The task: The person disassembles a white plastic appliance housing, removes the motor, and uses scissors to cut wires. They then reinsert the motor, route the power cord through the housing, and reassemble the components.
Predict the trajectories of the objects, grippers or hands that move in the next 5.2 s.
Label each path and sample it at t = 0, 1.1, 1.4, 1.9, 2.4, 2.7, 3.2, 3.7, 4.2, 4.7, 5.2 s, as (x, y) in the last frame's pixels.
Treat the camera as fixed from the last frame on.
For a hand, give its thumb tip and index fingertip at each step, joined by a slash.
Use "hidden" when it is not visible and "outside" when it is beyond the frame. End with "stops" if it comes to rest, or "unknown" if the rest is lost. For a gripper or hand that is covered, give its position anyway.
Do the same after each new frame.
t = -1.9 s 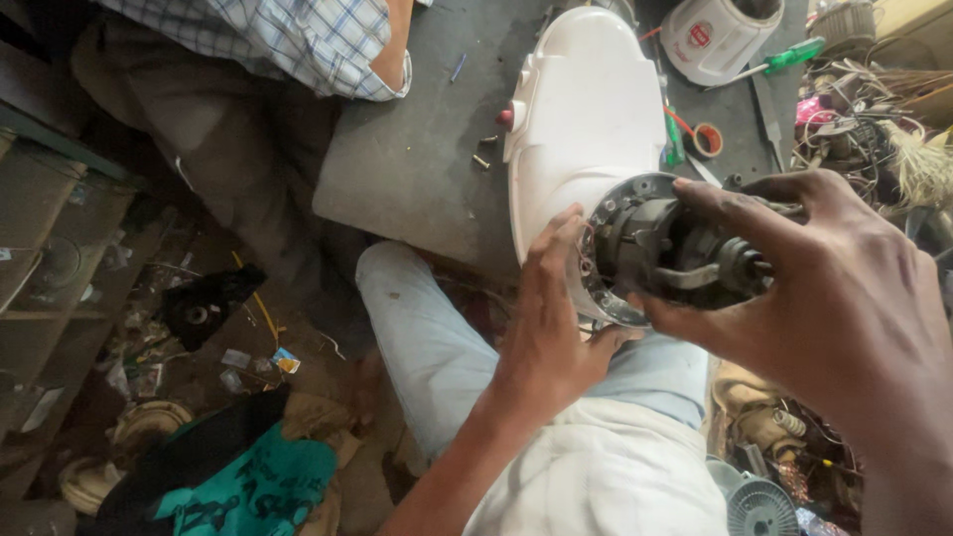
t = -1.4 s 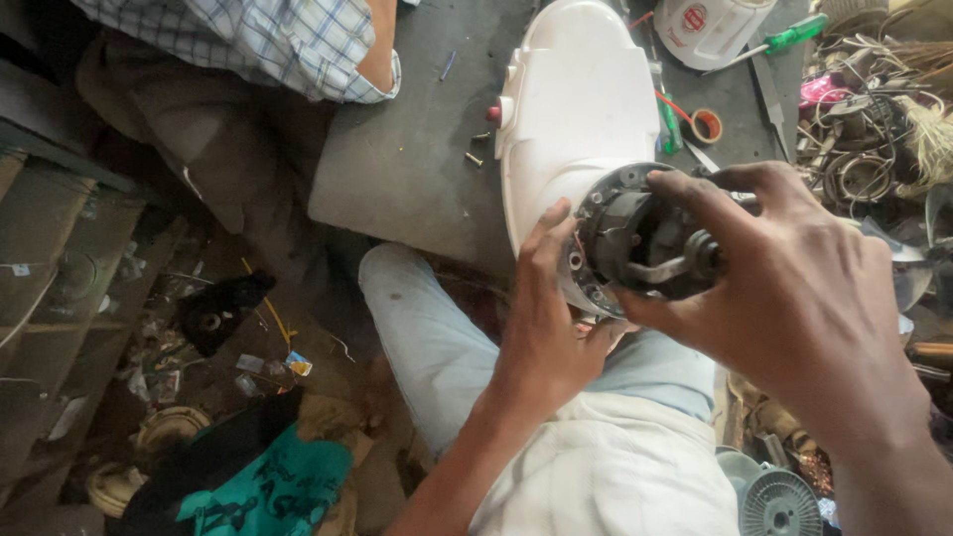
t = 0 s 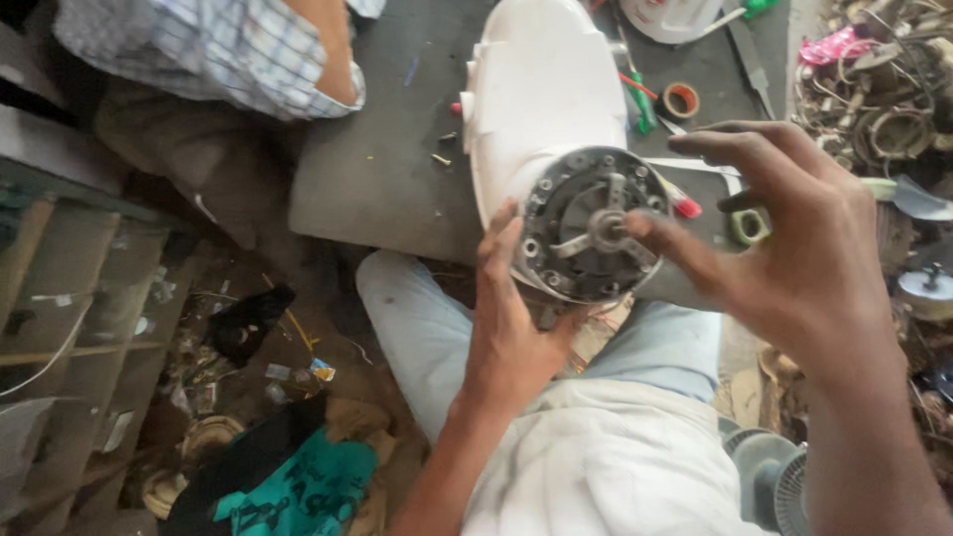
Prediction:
white plastic appliance housing: (548, 131) (674, 79) (683, 79) (656, 71) (645, 79) (645, 71) (645, 89) (667, 103) (639, 132) (629, 137) (672, 122)
electric motor with black mounting ring: (596, 226) (652, 179) (661, 177) (653, 163) (645, 165) (643, 165) (635, 169) (631, 166) (576, 166) (565, 161) (614, 156)
small yellow screwdriver with red cap: (675, 195) (720, 174) (712, 181) (688, 230) (674, 217) (676, 219) (660, 223) (675, 239) (674, 236) (684, 236) (671, 230)
beige power cord: hidden (662, 255) (662, 255) (662, 255) (662, 255) (662, 255) (662, 255) (667, 269) (656, 281) (651, 272) (664, 267)
left hand: (605, 305)/(515, 220) (678, 240)/(646, 153) (679, 237)/(695, 129) (680, 220)/(713, 112) (668, 226)/(689, 120) (669, 218)/(684, 120) (662, 224)/(665, 122) (656, 218)/(650, 128) (592, 225)/(567, 133) (581, 225)/(559, 125) (626, 214)/(626, 131)
right hand: (639, 242)/(680, 158) (708, 208)/(722, 181) (707, 200)/(713, 160) (673, 242)/(669, 210) (670, 230)/(664, 217) (664, 231)/(659, 214) (659, 235)/(660, 218) (661, 246)/(663, 223) (662, 244)/(670, 226) (665, 239)/(671, 220) (664, 240)/(664, 219)

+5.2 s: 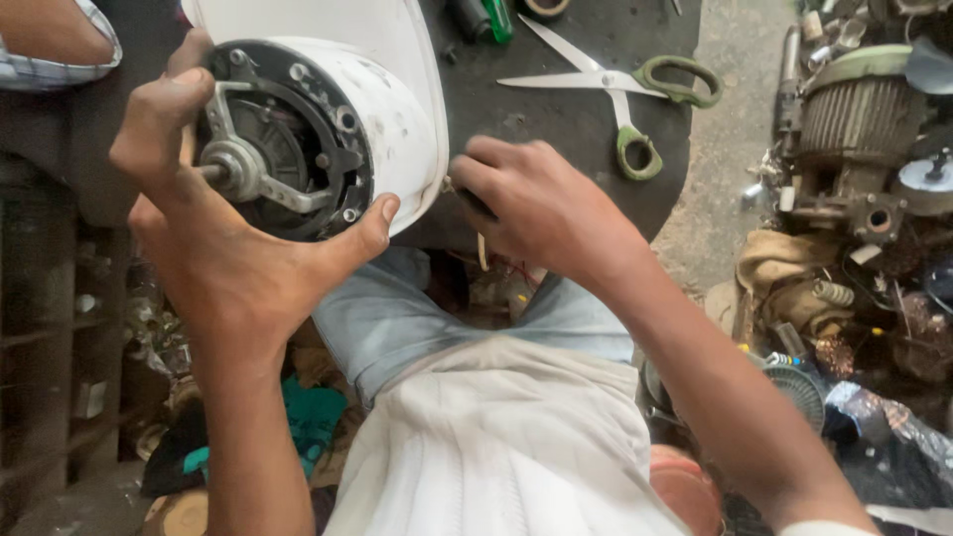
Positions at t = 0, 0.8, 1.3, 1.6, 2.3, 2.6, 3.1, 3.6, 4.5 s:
white plastic appliance housing: (365, 74) (352, 77) (306, 37) (251, 13) (260, 18) (296, 33) (316, 51) (295, 52) (275, 14)
electric motor with black mounting ring: (271, 144) (223, 142) (216, 138) (218, 136) (195, 123) (192, 129) (204, 136) (192, 128) (212, 112)
small yellow screwdriver with red cap: (474, 203) (513, 213) hidden hidden hidden (473, 186) (459, 218) (439, 220) (446, 183)
beige power cord: (481, 246) (475, 216) (448, 179) (446, 176) (440, 173) (438, 171) (447, 180) (444, 179) (434, 144)
left hand: (368, 204)/(212, 122) (329, 201)/(135, 132) (349, 183)/(89, 84) (344, 186)/(104, 111) (320, 181)/(87, 74) (313, 192)/(93, 55) (317, 196)/(102, 93) (319, 184)/(62, 97) (318, 168)/(111, 82)
right hand: (471, 215)/(464, 188) (483, 213)/(483, 194) (467, 236)/(444, 201) (453, 243)/(431, 203) (431, 206)/(422, 184) (441, 185)/(437, 167) (450, 215)/(440, 190) (433, 223)/(434, 192) (436, 190)/(437, 160)

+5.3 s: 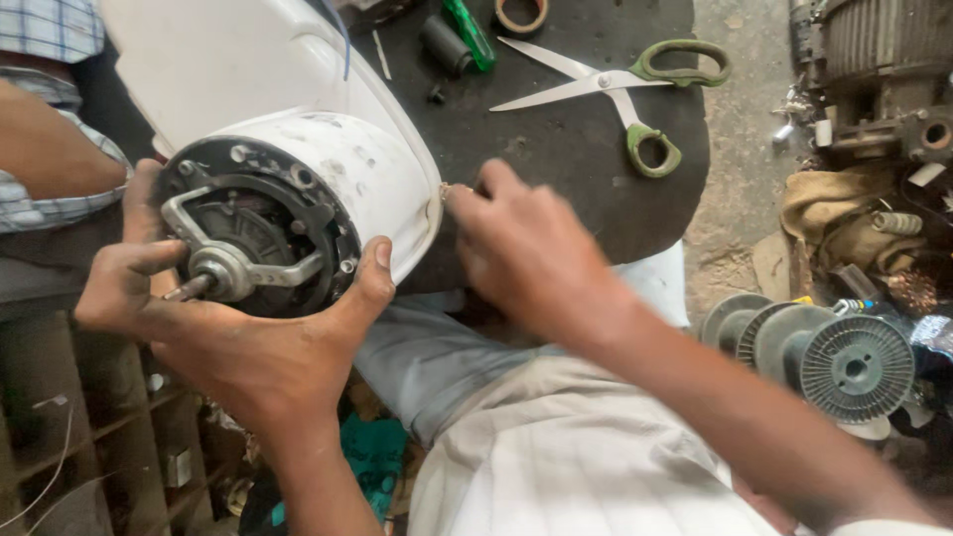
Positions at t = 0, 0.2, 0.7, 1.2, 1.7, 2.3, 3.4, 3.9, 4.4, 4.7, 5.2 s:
white plastic appliance housing: (290, 116) (289, 118) (305, 131) (296, 130) (293, 137) (284, 143) (293, 142) (288, 158) (286, 161) (271, 176) (275, 175)
electric motor with black mounting ring: (253, 231) (241, 236) (236, 245) (227, 256) (198, 277) (213, 279) (238, 269) (202, 289) (197, 298) (162, 322) (171, 308)
small yellow screwdriver with red cap: (459, 221) (453, 219) (494, 180) (497, 191) (501, 204) (473, 267) (498, 214) (479, 202) (469, 211) (446, 216) (462, 215)
beige power cord: (447, 192) (471, 209) (504, 231) (499, 245) (495, 257) (455, 224) (477, 241) (471, 249) (480, 261) (441, 264) (457, 270)
left hand: (356, 256)/(186, 261) (337, 268)/(163, 259) (328, 295)/(126, 305) (318, 298)/(112, 301) (301, 321)/(108, 305) (308, 318)/(78, 317) (336, 313)/(139, 294) (325, 323)/(107, 273) (298, 344)/(85, 359) (287, 365)/(44, 402) (287, 350)/(56, 396)
right hand: (472, 243)/(457, 211) (450, 229)/(445, 201) (480, 202)/(468, 189) (465, 236)/(462, 222) (475, 227)/(460, 214) (464, 268)/(457, 242) (451, 249)/(455, 198) (444, 245)/(440, 233) (429, 232)/(443, 244) (421, 249)/(414, 248) (429, 225)/(430, 243)

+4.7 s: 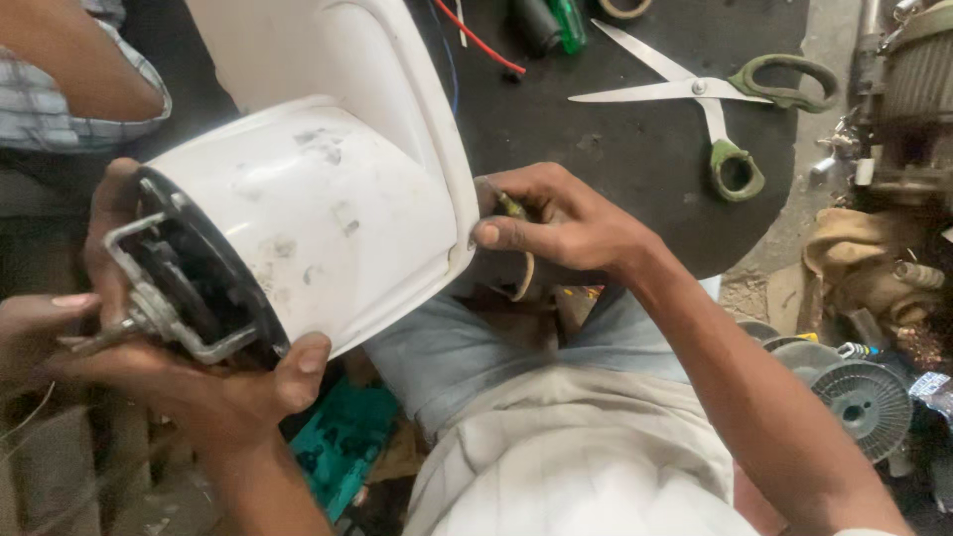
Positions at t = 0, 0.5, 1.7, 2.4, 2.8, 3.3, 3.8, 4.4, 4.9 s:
white plastic appliance housing: (328, 131) (333, 131) (365, 139) (344, 129) (312, 147) (317, 151) (298, 128) (268, 121) (281, 89)
electric motor with black mounting ring: (191, 275) (203, 263) (224, 226) (194, 267) (163, 304) (182, 318) (285, 282) (383, 267) (358, 256)
small yellow screwdriver with red cap: (511, 205) (529, 207) (526, 199) (549, 183) (562, 173) (629, 168) (611, 191) (637, 176) (562, 247)
beige power cord: (529, 268) (512, 256) (481, 246) (459, 287) (525, 219) (558, 206) (557, 215) (538, 235) (538, 235)
left hand: (311, 337)/(57, 353) (315, 323)/(72, 348) (319, 284)/(104, 263) (303, 300)/(64, 299) (278, 330)/(75, 323) (313, 328)/(110, 338) (426, 292)/(177, 291) (497, 307)/(289, 254) (470, 287)/(239, 231)
right hand: (480, 238)/(467, 234) (494, 213)/(485, 231) (514, 192)/(483, 229) (429, 221)/(404, 233) (511, 163)/(512, 195) (568, 148)/(564, 159) (553, 184)/(562, 175) (596, 183)/(616, 144) (358, 399)/(300, 212)

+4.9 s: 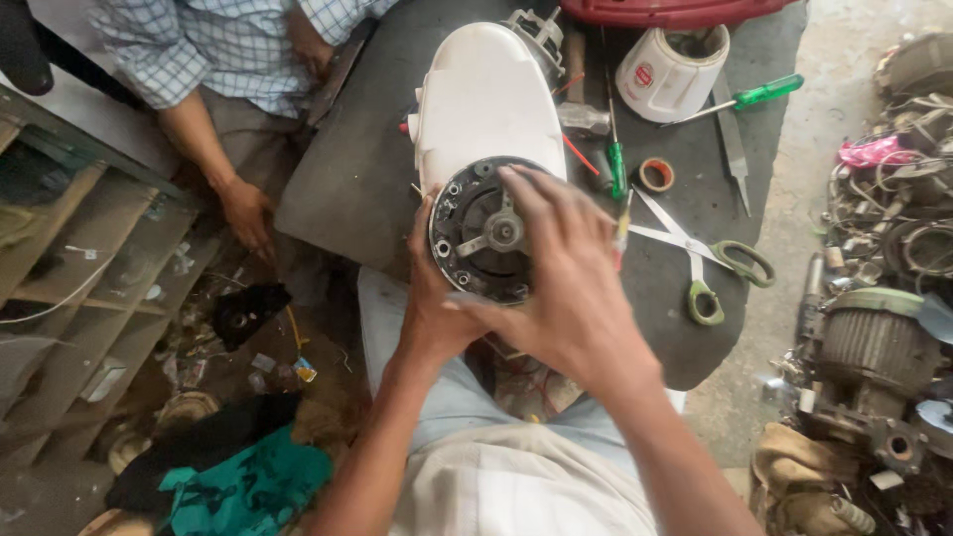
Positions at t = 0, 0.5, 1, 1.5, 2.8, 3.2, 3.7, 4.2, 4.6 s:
white plastic appliance housing: (488, 141) (442, 153) (406, 188) (418, 180) (475, 159) (477, 187) (481, 191) (500, 187) (487, 181)
electric motor with black mounting ring: (494, 228) (486, 235) (572, 221) (597, 227) (674, 235) (686, 274) (689, 255) (649, 244) (642, 234)
beige power cord: (544, 332) (544, 332) (544, 332) (544, 332) (544, 332) (544, 332) (544, 332) (544, 332) (602, 303)
left hand: (526, 293)/(425, 198) (524, 294)/(434, 191) (535, 326)/(486, 208) (534, 338)/(495, 222) (555, 334)/(510, 263) (562, 363)/(531, 351) (563, 366)/(514, 304) (595, 367)/(573, 333) (607, 324)/(576, 311)
right hand: (463, 305)/(517, 174) (471, 268)/(483, 212) (568, 222)/(614, 177) (618, 210)/(657, 183) (765, 225)/(788, 204) (760, 291)/(789, 258) (775, 265)/(802, 250) (743, 246)/(767, 225) (740, 237)/(762, 221)

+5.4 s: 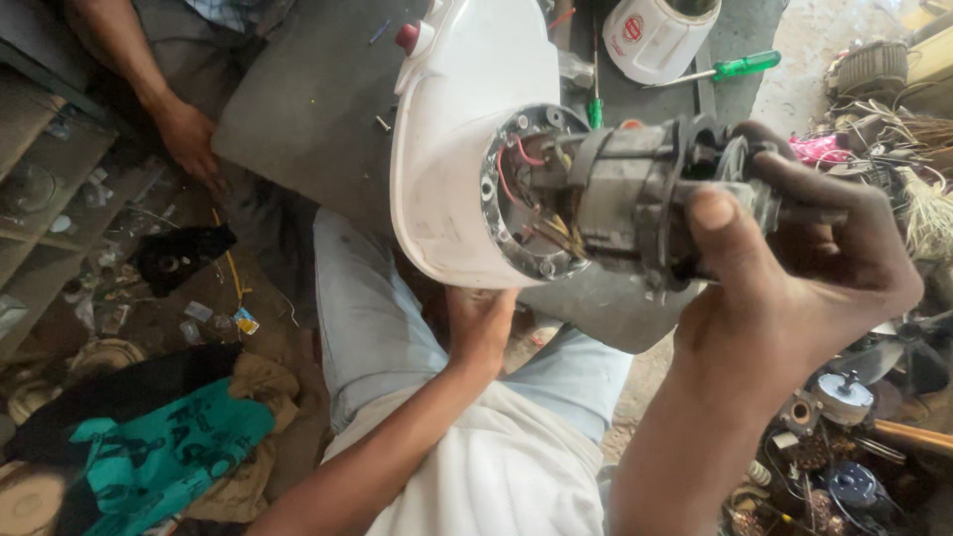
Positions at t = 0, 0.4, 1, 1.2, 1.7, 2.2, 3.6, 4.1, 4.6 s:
white plastic appliance housing: (469, 134) (493, 156) (529, 165) (520, 160) (500, 152) (478, 142) (402, 32) (414, 29) (455, 39)
electric motor with black mounting ring: (640, 201) (655, 220) (716, 239) (762, 237) (761, 215) (816, 281) (858, 185) (646, 217) (623, 225)
beige power cord: hidden hidden hidden hidden hidden (352, 252) (470, 154) (510, 155) (544, 160)
left hand: (520, 277)/(505, 253) (532, 299)/(525, 283) (497, 289)/(501, 269) (481, 274)/(477, 249) (398, 256)/(428, 228) (392, 217)/(419, 201) (281, 112)/(327, 104) (312, 129)/(324, 116) (482, 218)/(452, 167)
right hand: (717, 197)/(774, 188) (733, 225)/(804, 209) (808, 245)/(841, 237) (870, 250)/(884, 238) (898, 267)/(898, 218) (907, 389)/(926, 317) outside (722, 221)/(710, 226) (684, 243)/(675, 234)

